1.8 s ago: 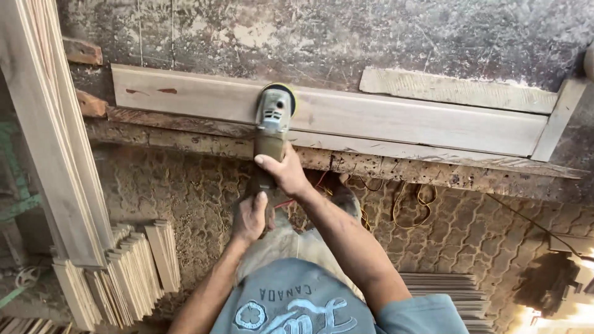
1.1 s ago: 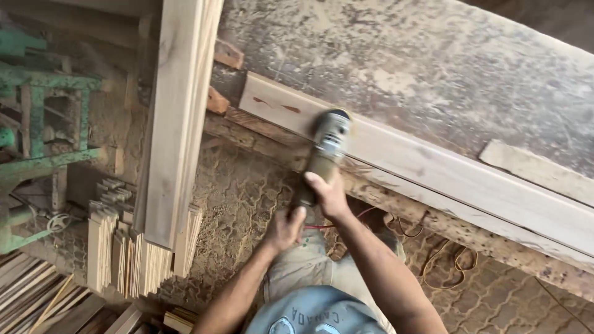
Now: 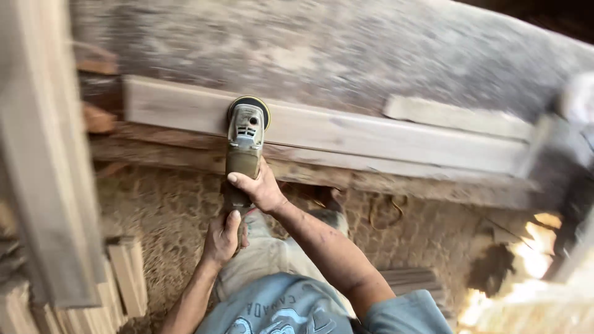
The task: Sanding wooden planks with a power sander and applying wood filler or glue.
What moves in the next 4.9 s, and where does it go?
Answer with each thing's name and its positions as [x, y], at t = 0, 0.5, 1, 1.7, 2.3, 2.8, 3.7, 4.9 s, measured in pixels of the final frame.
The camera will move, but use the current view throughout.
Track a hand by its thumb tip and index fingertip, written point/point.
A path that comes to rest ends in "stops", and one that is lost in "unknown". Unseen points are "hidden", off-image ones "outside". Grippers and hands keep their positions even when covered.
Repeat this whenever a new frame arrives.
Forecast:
olive green disc sander: [244, 151] [501, 195] [273, 163] [280, 171] [324, 186] [466, 199] [143, 152] [369, 187]
left hand: [238, 208]/[245, 235] [479, 233]/[450, 237] [260, 217]/[262, 237] [280, 228]/[285, 235] [324, 240]/[319, 262] [446, 245]/[417, 242] [141, 210]/[177, 222] [365, 241]/[360, 254]
right hand: [228, 177]/[238, 164] [493, 200]/[485, 195] [257, 188]/[260, 178] [263, 203]/[271, 183] [317, 217]/[323, 198] [455, 211]/[442, 205] [119, 188]/[135, 171] [369, 217]/[366, 212]

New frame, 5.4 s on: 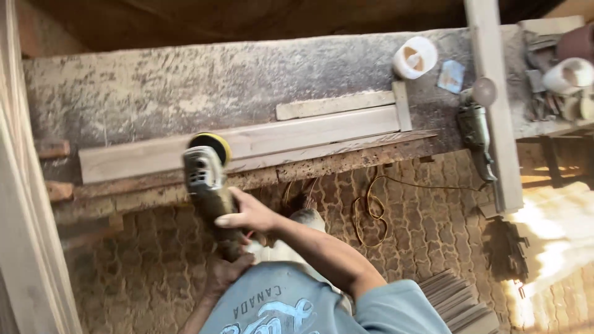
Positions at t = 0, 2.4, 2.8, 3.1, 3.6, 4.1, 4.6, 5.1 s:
olive green disc sander: [212, 193] [433, 132] [440, 120] [442, 125] stops
long pale wooden plank: [492, 74] [492, 74] [492, 74] [485, 69] [517, 68] [484, 22] [305, 109] [254, 143]
right hand: [223, 225]/[216, 200] [416, 147]/[440, 140] [440, 135]/[454, 125] [487, 149]/[515, 142] [530, 151]/[526, 138] [488, 132]/[521, 119] [351, 185]/[347, 167] [356, 210]/[357, 194]

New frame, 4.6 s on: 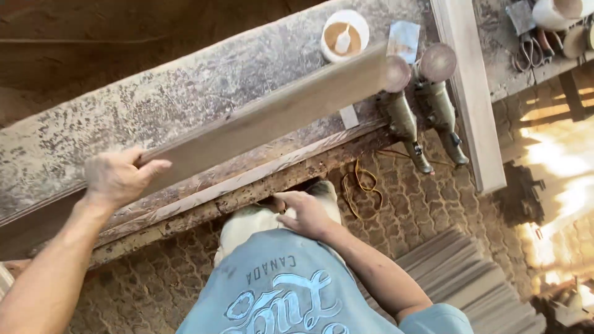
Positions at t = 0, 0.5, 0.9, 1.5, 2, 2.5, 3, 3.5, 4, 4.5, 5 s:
long pale wooden plank: [209, 148] [188, 177] [184, 180] [199, 169] [189, 171] stops
small white glue bottle: [343, 42] [343, 42] [343, 42] [343, 42] [343, 42] [329, 45] [311, 49] [311, 139] [314, 121] [311, 127] [288, 140]
left hand: [166, 162]/[130, 173] [206, 169]/[184, 166] [220, 176]/[198, 167] [222, 171]/[201, 159] [292, 163]/[280, 161] [347, 43]/[342, 45] [318, 58]/[318, 59] [318, 142]/[314, 149] [321, 125]/[317, 136] [318, 128]/[317, 142] [295, 140]/[296, 147]
right hand: [281, 218]/[277, 195] [303, 230]/[307, 209] [284, 213]/[285, 191] [333, 191]/[337, 173] [452, 74]/[456, 68] [396, 43]/[398, 30] [362, 24]/[365, 15] [337, 37]/[339, 41] [348, 46]/[352, 48] [356, 100]/[357, 99] [333, 126]/[333, 123]

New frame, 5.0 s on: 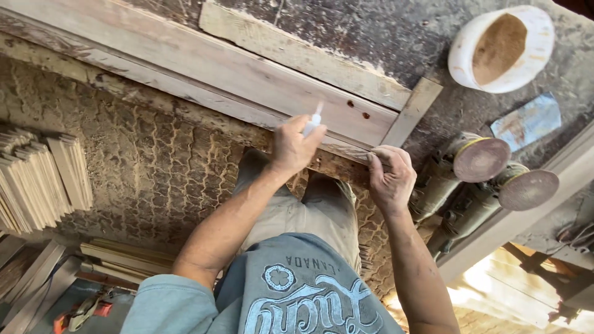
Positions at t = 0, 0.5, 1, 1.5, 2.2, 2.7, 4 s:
small white glue bottle: [313, 123] [264, 111] [282, 132] [286, 124] [244, 65] [247, 66] [339, 117]
light blue sandpaper piece: [526, 122] [526, 122] [526, 123] [543, 116] [336, 118] [385, 119] [388, 151]
left hand: [320, 126]/[313, 134] [275, 114]/[271, 110] [284, 142]/[280, 122] [289, 133]/[288, 115] [250, 78]/[250, 62] [247, 79]/[247, 62] [342, 126]/[326, 128]
right hand: [370, 154]/[373, 152] [359, 123]/[361, 123] [517, 128]/[580, 95] [550, 139]/[554, 143] [329, 122]/[349, 105] [367, 116]/[385, 104] [384, 161]/[397, 138]

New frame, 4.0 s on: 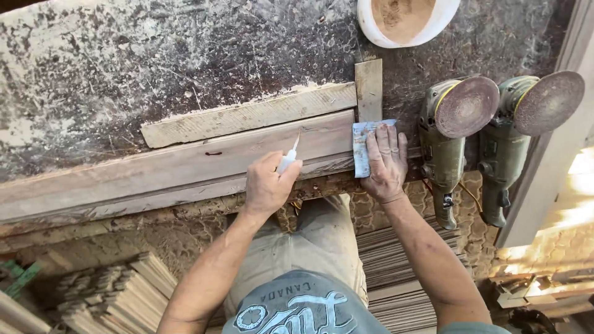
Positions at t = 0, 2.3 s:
small white glue bottle: [288, 161] outside
left hand: [301, 162]/[290, 171] outside/[1, 241]

